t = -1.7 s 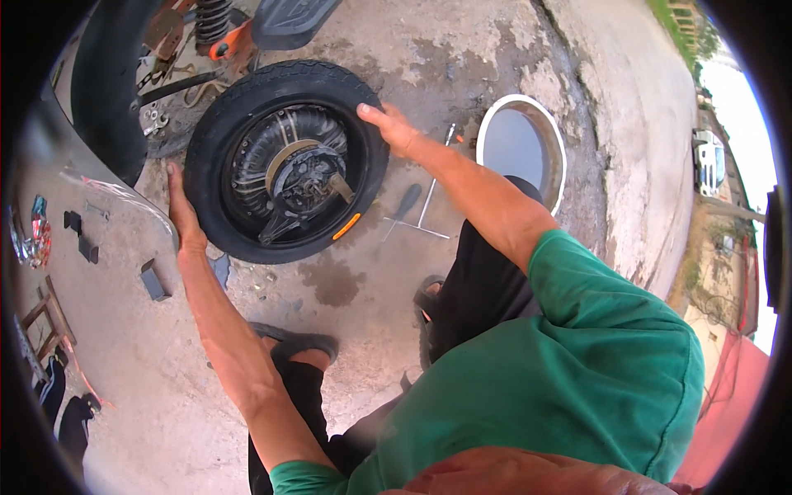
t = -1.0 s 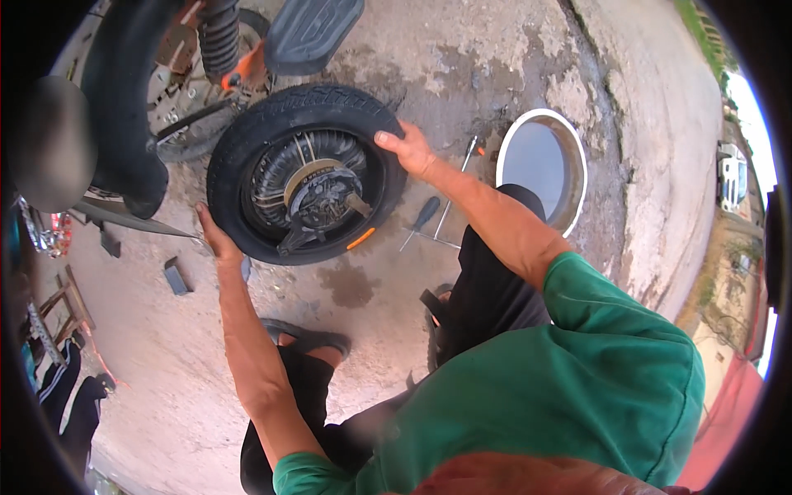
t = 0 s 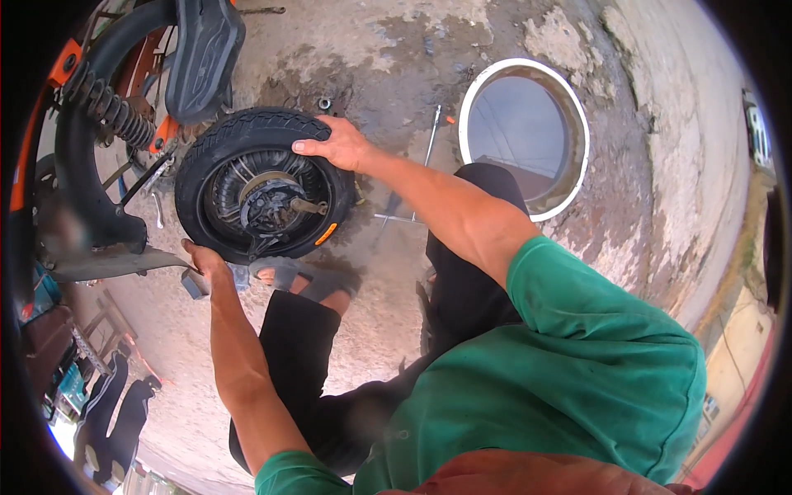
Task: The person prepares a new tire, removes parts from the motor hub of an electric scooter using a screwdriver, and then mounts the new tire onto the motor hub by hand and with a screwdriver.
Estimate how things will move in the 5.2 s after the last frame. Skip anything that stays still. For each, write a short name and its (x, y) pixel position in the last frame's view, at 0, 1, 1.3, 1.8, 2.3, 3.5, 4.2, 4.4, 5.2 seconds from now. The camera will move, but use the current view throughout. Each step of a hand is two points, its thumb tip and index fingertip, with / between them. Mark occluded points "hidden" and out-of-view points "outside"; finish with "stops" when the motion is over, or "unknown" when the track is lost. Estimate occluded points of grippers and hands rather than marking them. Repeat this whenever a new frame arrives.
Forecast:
blue-handled screwdriver: (391, 208) hidden hidden (258, 194) (264, 175) (263, 176) (263, 178) (261, 177) (253, 177)
left hand: (185, 235)/(203, 243) (413, 204)/(401, 191) (350, 257)/(345, 233) (250, 210)/(237, 193) (255, 192)/(247, 172) (251, 194)/(249, 178) (258, 186)/(250, 172) (254, 189)/(245, 178) (251, 181)/(247, 179)
right hand: (297, 147)/(307, 129) (301, 151)/(306, 130) (307, 148)/(307, 127) (316, 142)/(321, 126) (314, 139)/(322, 124) (307, 149)/(319, 133) (305, 152)/(322, 136) (314, 146)/(328, 130) (316, 145)/(329, 127)

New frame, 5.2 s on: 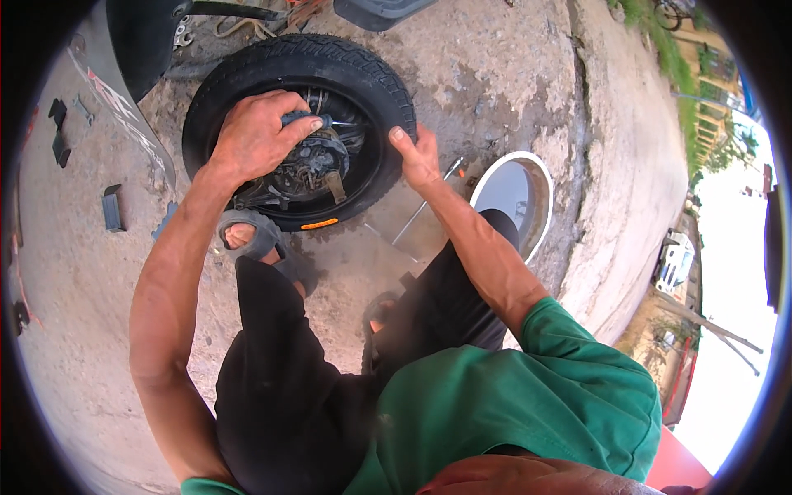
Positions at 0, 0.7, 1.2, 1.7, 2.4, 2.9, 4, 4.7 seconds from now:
blue-handled screwdriver: (304, 119) (340, 167) hidden hidden hidden hidden (355, 146) (401, 173)
left hand: (316, 122)/(301, 117) (344, 177)/(350, 144) (408, 171)/(418, 164) (403, 180)/(405, 175) (403, 176)/(407, 173) (423, 167)/(426, 164) (338, 165)/(355, 142) (408, 152)/(411, 165)
right hand: (388, 133)/(388, 123) (388, 131)/(383, 122) (393, 125)/(374, 117) (397, 124)/(375, 115) (393, 124)/(373, 123) (389, 122)/(367, 121) (375, 95)/(361, 76) (389, 86)/(362, 85)

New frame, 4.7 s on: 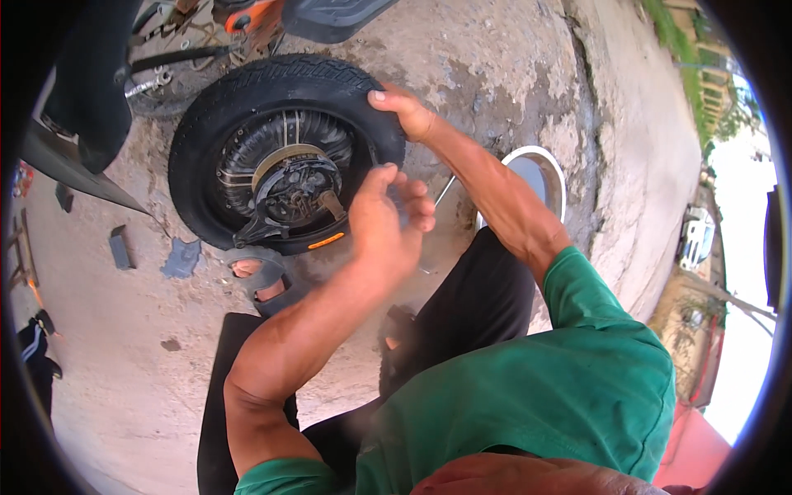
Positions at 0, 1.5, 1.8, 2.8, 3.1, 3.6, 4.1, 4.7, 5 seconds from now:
blue-handled screwdriver: (390, 188) (352, 183) (346, 192) (351, 188) (344, 190) (347, 188) (355, 183) (392, 160) (396, 159)
left hand: (394, 165)/(400, 178) (358, 190)/(366, 203) (347, 199)/(362, 209) (354, 194)/(365, 205) (343, 191)/(361, 209) (343, 189)/(362, 208) (349, 181)/(373, 200) (390, 139)/(409, 143) (403, 144)/(415, 144)
right hand: (367, 95)/(342, 98) (382, 94)/(360, 84) (382, 93)/(361, 83) (378, 100)/(364, 98) (379, 100)/(364, 100) (380, 102)/(365, 98) (378, 101)/(359, 91) (384, 83)/(357, 103) (385, 90)/(353, 100)

